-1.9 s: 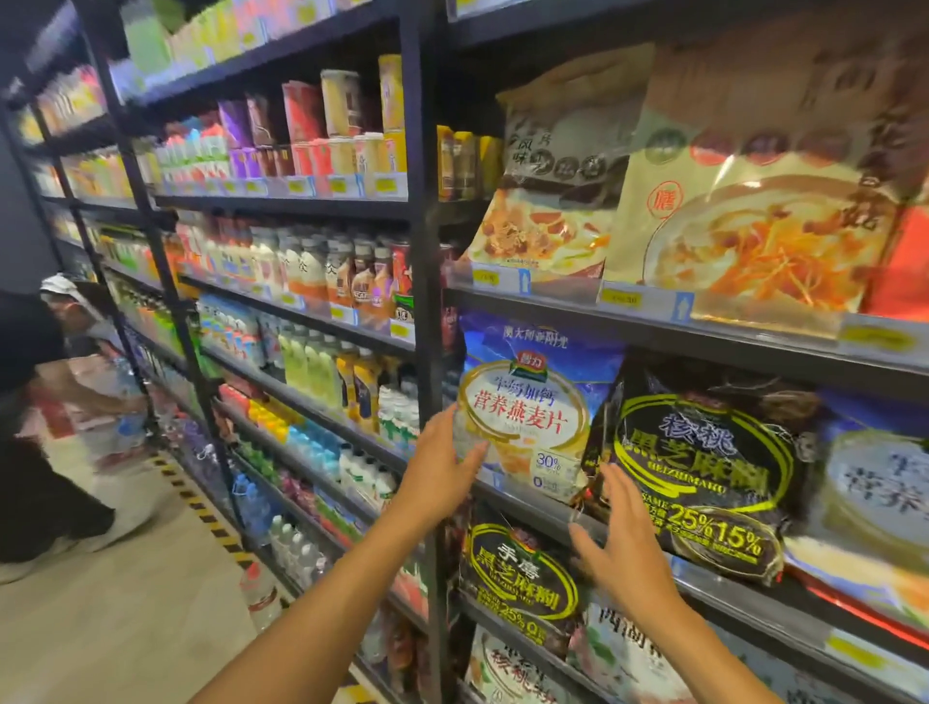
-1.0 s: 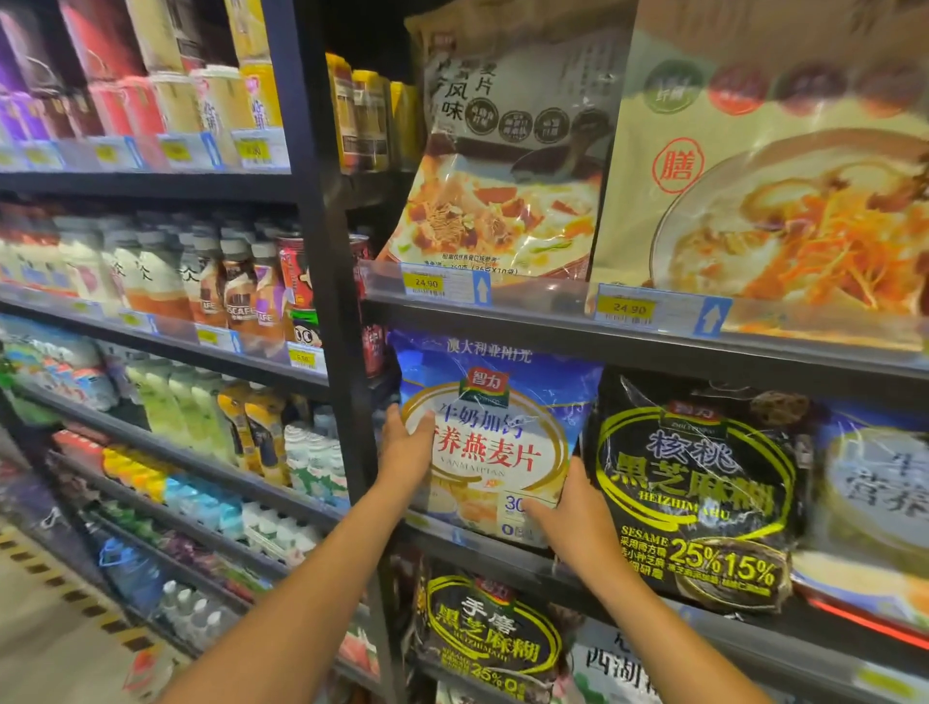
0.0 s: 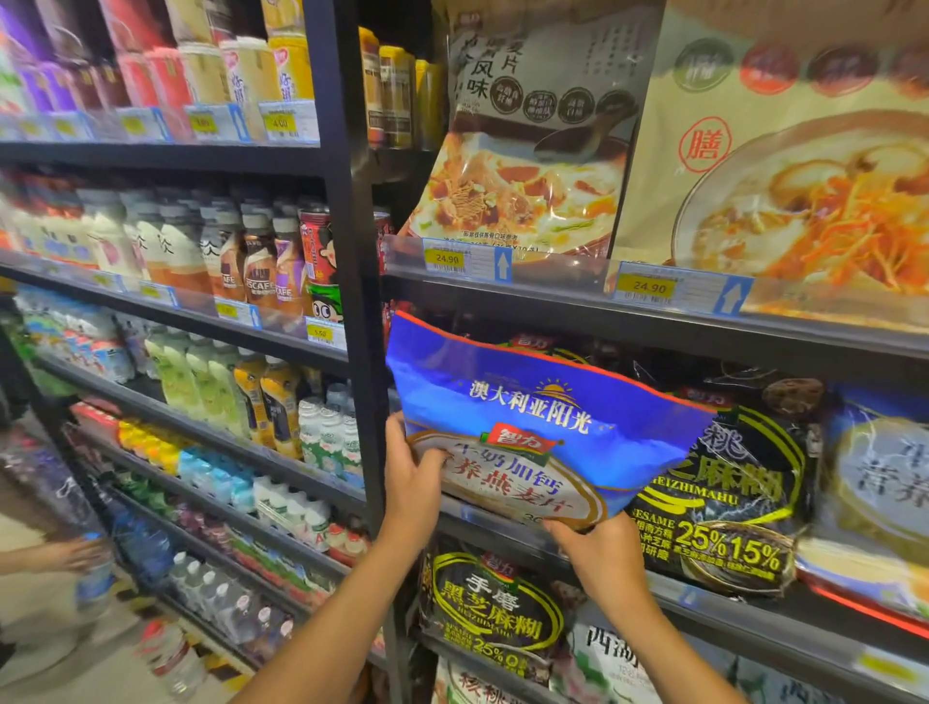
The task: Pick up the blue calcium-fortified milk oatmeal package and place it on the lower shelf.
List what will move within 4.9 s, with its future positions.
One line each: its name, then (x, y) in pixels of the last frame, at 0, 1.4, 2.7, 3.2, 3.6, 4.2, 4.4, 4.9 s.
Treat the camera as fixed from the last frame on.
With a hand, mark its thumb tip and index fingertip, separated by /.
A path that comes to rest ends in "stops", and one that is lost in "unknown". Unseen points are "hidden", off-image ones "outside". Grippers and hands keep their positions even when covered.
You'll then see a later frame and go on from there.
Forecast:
blue milk oatmeal bag: (520, 440) (487, 561) outside outside outside outside outside outside
left hand: (439, 454)/(432, 422) (372, 544)/(359, 507) outside outside/(923, 652) (878, 498)/(862, 495) (883, 509)/(852, 470) (885, 529)/(866, 520) (899, 556)/(880, 553)
right hand: (546, 528)/(554, 506) (617, 679)/(634, 604) outside outside outside outside outside outside

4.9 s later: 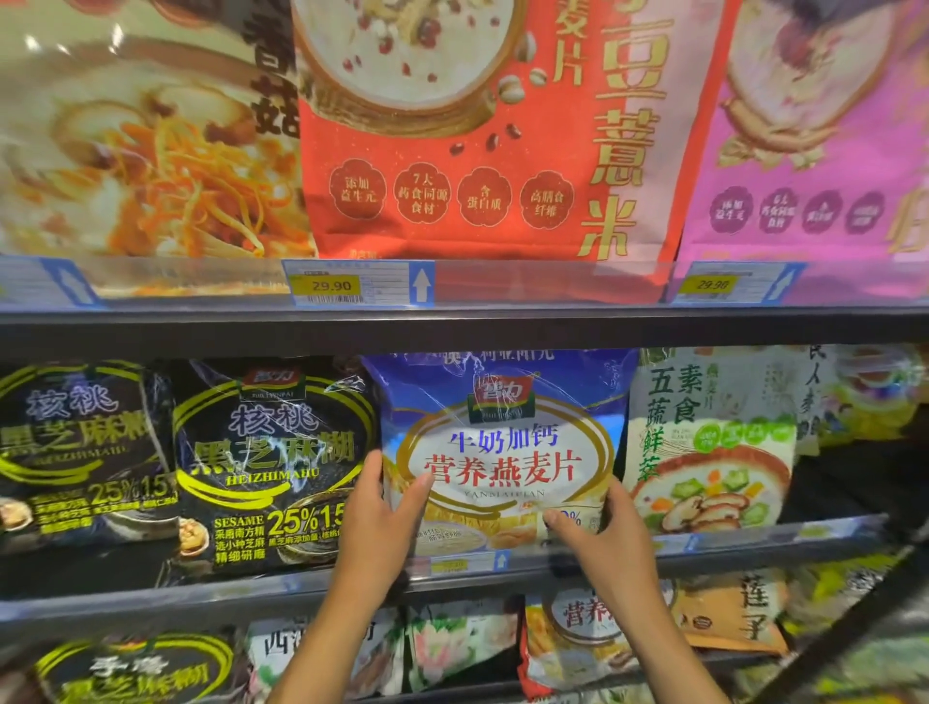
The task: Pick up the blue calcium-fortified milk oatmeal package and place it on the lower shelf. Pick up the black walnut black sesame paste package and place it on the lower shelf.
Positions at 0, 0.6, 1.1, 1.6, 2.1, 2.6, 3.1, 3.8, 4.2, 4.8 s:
blue milk oatmeal bag: (498, 464) (511, 451) stops
black walnut sesame paste bag: (274, 464) (274, 464) (274, 464) (274, 464) (264, 460) (267, 454) (211, 451) (166, 638) (99, 701) outside
left hand: (428, 476)/(414, 480) (407, 521)/(349, 464) (261, 660)/(192, 583) (210, 480)/(157, 444) (202, 437)/(186, 461) (203, 424)/(174, 392) (128, 393)/(123, 376) (14, 620)/(64, 592) outside outside
right hand: (547, 517)/(574, 475) (560, 573)/(595, 512) (443, 691)/(471, 604) (332, 588)/(363, 521) (300, 531)/(370, 467) (306, 524)/(379, 463) (285, 511)/(330, 461) (261, 637)/(292, 567) (212, 680)/(237, 614) (55, 524)/(111, 472)

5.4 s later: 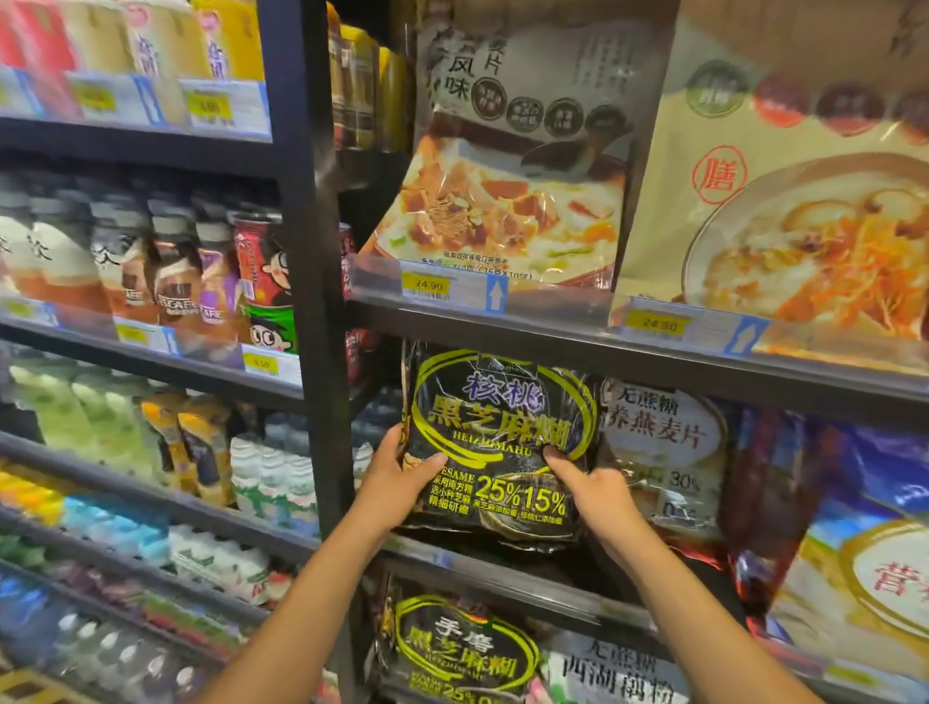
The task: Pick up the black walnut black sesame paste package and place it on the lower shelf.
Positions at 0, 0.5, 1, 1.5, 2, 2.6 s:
black walnut sesame paste bag: (498, 437) (480, 456) (483, 456) (486, 462) (479, 460) (479, 456)
left hand: (446, 453)/(423, 421) (420, 482)/(408, 451) (417, 477)/(394, 439) (438, 497)/(397, 439) (429, 495)/(401, 439) (431, 499)/(383, 424)
right hand: (547, 456)/(576, 495) (522, 470)/(558, 513) (521, 474)/(561, 519) (502, 548)/(536, 493) (502, 537)/(535, 495) (500, 530)/(533, 498)

